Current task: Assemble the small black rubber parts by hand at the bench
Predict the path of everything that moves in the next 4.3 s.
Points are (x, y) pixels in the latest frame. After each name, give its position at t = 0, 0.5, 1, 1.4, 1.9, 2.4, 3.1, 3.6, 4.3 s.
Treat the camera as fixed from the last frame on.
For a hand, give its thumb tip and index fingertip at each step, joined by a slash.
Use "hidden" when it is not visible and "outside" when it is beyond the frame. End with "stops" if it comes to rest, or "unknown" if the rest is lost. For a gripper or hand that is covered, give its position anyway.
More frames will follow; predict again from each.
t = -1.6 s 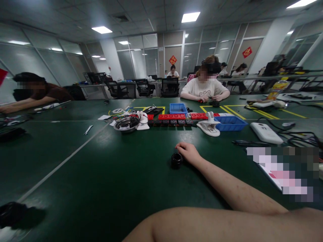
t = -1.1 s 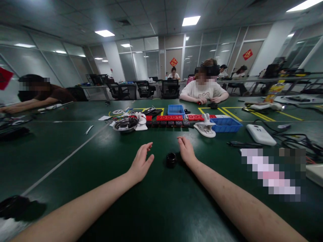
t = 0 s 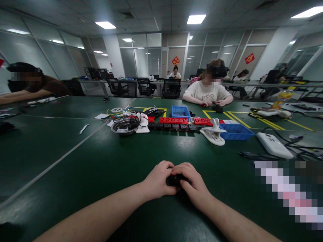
black round rubber ring: (176, 178) (179, 176) (179, 176) (177, 181) (179, 176) (180, 174) (173, 184) (181, 177) (175, 184)
left hand: (177, 189)/(179, 176) (182, 193)/(178, 171) (179, 188)/(178, 174) (181, 192)/(179, 178) (184, 199)/(179, 170) (182, 190)/(173, 174) (180, 194)/(180, 184) (185, 196)/(179, 177) (179, 193)/(180, 183)
right hand: (182, 180)/(173, 176) (174, 182)/(175, 171) (179, 180)/(176, 175) (186, 182)/(176, 184) (182, 180)/(175, 168) (175, 177)/(178, 172) (185, 191)/(179, 198) (175, 176)/(179, 173) (183, 186)/(176, 191)

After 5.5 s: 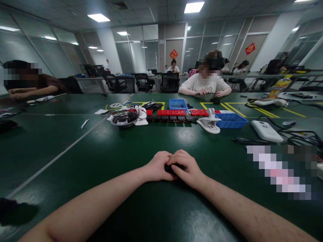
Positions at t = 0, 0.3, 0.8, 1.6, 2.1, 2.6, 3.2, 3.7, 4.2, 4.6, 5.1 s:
black round rubber base: (169, 170) (167, 171) (172, 171) (169, 170) (172, 171) (173, 170) (173, 174) (175, 174) (172, 173) stops
left hand: (175, 178)/(176, 166) (174, 179)/(176, 171) (180, 183)/(178, 160) (177, 177)/(174, 170) (182, 183)/(178, 158) (180, 177)/(176, 162) (176, 185)/(180, 165) (179, 189)/(180, 156) (179, 185)/(179, 160) (180, 183)/(173, 167) (178, 184)/(178, 171)
right hand: (173, 166)/(168, 168) (178, 173)/(172, 179) (171, 164)/(172, 156) (178, 169)/(174, 173) (178, 162)/(171, 156) (171, 159)/(174, 161) (177, 157)/(170, 158) unknown

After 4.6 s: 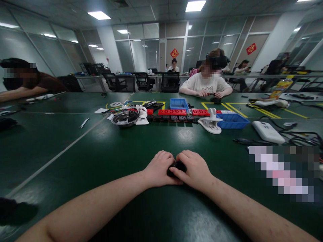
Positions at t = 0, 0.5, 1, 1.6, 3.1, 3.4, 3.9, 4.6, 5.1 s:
black round rubber ring: (178, 166) (174, 171) (178, 167) (175, 170) (177, 174) (176, 172) (179, 170) (175, 174) (179, 168)
left hand: (181, 183)/(175, 167) (179, 184)/(179, 171) (183, 189)/(179, 163) (178, 185)/(183, 168) (178, 189)/(181, 171) (178, 192)/(182, 166) (184, 193)/(178, 165) (178, 190)/(181, 168) (181, 196)/(183, 162)
right hand: (171, 168)/(178, 164) (181, 176)/(170, 176) (173, 172)/(178, 165) (181, 176)/(172, 169) (182, 181)/(169, 175) (181, 179)/(165, 172) (170, 178)/(177, 165) (182, 180)/(170, 178) (174, 172)/(176, 165)

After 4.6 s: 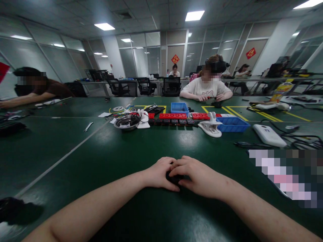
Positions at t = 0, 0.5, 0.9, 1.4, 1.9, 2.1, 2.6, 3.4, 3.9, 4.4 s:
black round rubber ring: (175, 177) (179, 171) (177, 171) (175, 176) (178, 170) (179, 171) (176, 175) (178, 171) (175, 176) (173, 177)
left hand: (178, 192)/(182, 171) (181, 199)/(183, 164) (179, 187)/(179, 170) (178, 189)/(181, 169) (183, 194)/(178, 168) (184, 192)/(178, 170) (178, 189)/(182, 173) (185, 195)/(180, 166) (180, 191)/(182, 172) (178, 192)/(183, 171)
right hand: (181, 182)/(170, 180) (173, 175)/(176, 168) (174, 177)/(176, 170) (184, 177)/(168, 178) (171, 175)/(178, 167) (173, 176)/(179, 170) (183, 181)/(170, 174) (171, 173)/(177, 168) (177, 181)/(169, 174) (182, 181)/(174, 189)

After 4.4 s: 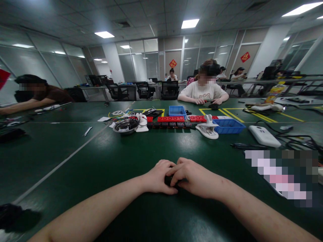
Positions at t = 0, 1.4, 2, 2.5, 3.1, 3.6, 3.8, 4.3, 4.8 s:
black round rubber ring: (170, 179) (171, 178) (178, 173) (174, 176) (175, 171) (177, 173) (176, 175) (173, 178) (174, 170)
left hand: (176, 194)/(180, 173) (176, 192)/(174, 180) (183, 200)/(173, 175) (177, 189)/(173, 176) (180, 193)/(175, 169) (184, 194)/(173, 175) (179, 189)/(172, 176) (176, 192)/(175, 178) (181, 198)/(175, 170)
right hand: (179, 183)/(171, 191) (181, 182)/(171, 188) (171, 176)/(177, 170) (176, 183)/(171, 176) (172, 174)/(172, 168) (170, 178)/(175, 172) (172, 182)/(172, 172) (182, 182)/(168, 183) (172, 169)/(172, 161)

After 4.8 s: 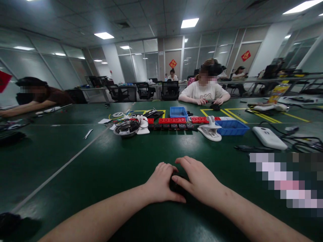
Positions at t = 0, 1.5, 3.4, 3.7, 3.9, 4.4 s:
black round rubber ring: (177, 175) (179, 183) (183, 164) stops
left hand: (185, 206)/(178, 176) (185, 209)/(188, 177) unknown
right hand: (175, 176)/(175, 166) (176, 195)/(175, 180) (180, 169)/(179, 161) stops

